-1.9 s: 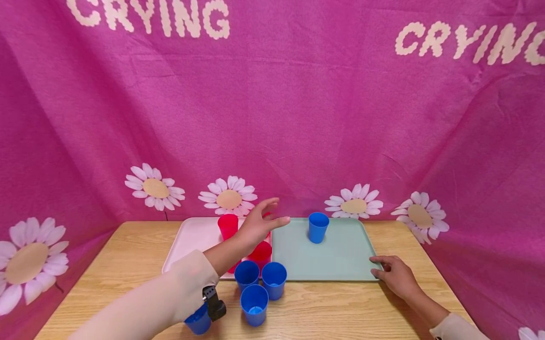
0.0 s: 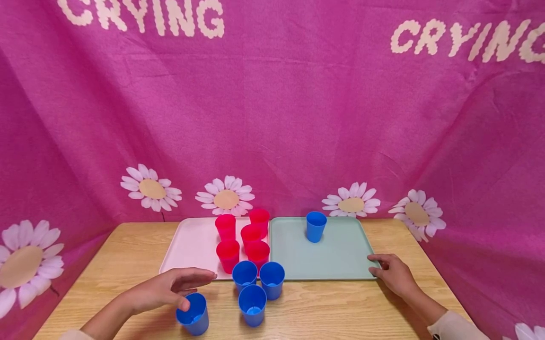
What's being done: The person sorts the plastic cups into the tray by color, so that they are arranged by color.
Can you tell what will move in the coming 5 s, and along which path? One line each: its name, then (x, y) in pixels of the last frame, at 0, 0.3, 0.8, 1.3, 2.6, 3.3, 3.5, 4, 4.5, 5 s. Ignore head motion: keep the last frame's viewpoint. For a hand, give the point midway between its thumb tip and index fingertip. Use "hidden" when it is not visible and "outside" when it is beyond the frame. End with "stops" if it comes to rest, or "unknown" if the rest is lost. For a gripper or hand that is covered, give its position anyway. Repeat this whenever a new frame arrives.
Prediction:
blue plastic cup: (193, 314) (193, 314) (193, 314) (193, 313) (205, 292) (242, 264) (255, 260) (288, 253) (293, 229) (291, 223)
left hand: (213, 279) (206, 289) (202, 297) (202, 300) (215, 276) (250, 250) (263, 246) (293, 239) (299, 216) (295, 211)

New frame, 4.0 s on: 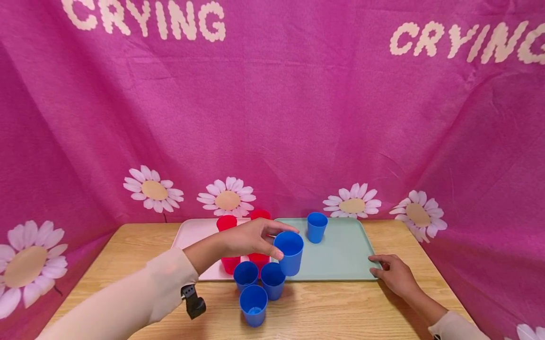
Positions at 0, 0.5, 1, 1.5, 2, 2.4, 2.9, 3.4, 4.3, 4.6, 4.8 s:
blue plastic cup: (289, 252) (294, 229) (292, 224) stops
left hand: (294, 239) (299, 217) (296, 212) (296, 211) (295, 211) (295, 212) (295, 213) (295, 209) (292, 198) (288, 206) (281, 214)

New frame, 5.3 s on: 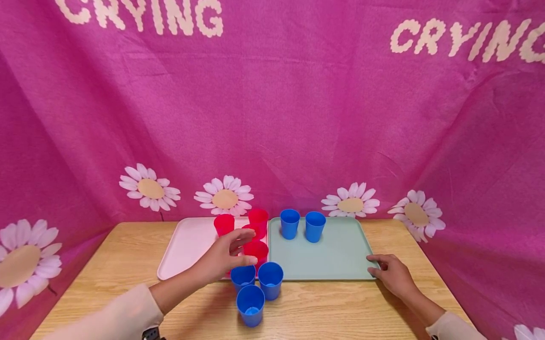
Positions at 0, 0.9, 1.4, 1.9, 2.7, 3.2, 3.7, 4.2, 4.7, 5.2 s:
blue plastic cup: (243, 277) (243, 277) (244, 275) (242, 275) (239, 269) (251, 253) (272, 240) (296, 240) (314, 246) (319, 250)
left hand: (260, 240) (246, 266) (250, 267) (248, 266) (245, 256) (256, 239) (275, 227) (299, 227) (315, 232) (321, 236)

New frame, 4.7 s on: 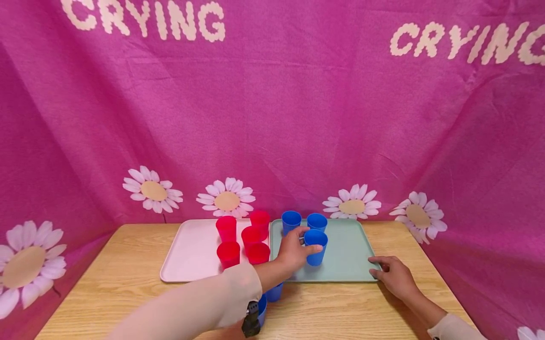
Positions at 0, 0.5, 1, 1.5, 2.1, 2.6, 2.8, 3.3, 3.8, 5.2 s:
blue plastic cup: (260, 310) (260, 310) (260, 310) (260, 310) (260, 310) (260, 310) (260, 310) (251, 306) (253, 301) (281, 250)
left hand: (316, 233) (323, 237) (323, 239) (315, 235) (281, 253) (262, 284) (262, 289) (262, 295) (262, 291) (288, 237)

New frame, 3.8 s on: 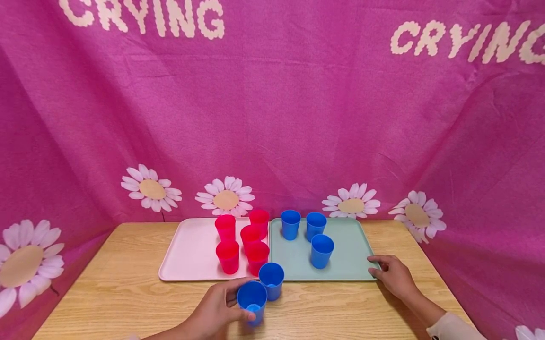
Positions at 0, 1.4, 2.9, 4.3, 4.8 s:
blue plastic cup: (252, 302) (280, 250) (294, 244) stops
left hand: (262, 290) (287, 236) (297, 232) (290, 241) (274, 262)

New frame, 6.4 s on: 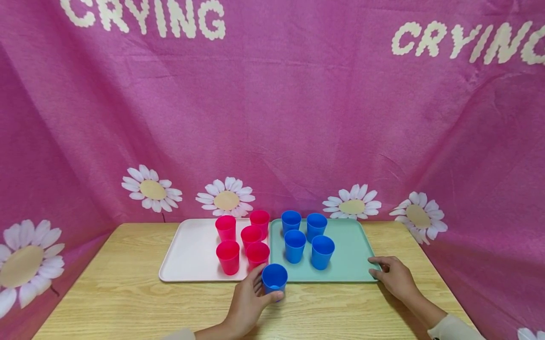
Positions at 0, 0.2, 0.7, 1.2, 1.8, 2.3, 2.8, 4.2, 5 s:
blue plastic cup: (274, 281) (276, 282) (279, 282) (286, 283) (296, 276) (299, 267) (297, 264) stops
left hand: (279, 272) (280, 271) (283, 271) (290, 270) (300, 262) (302, 253) (300, 251) (298, 249) (298, 246)

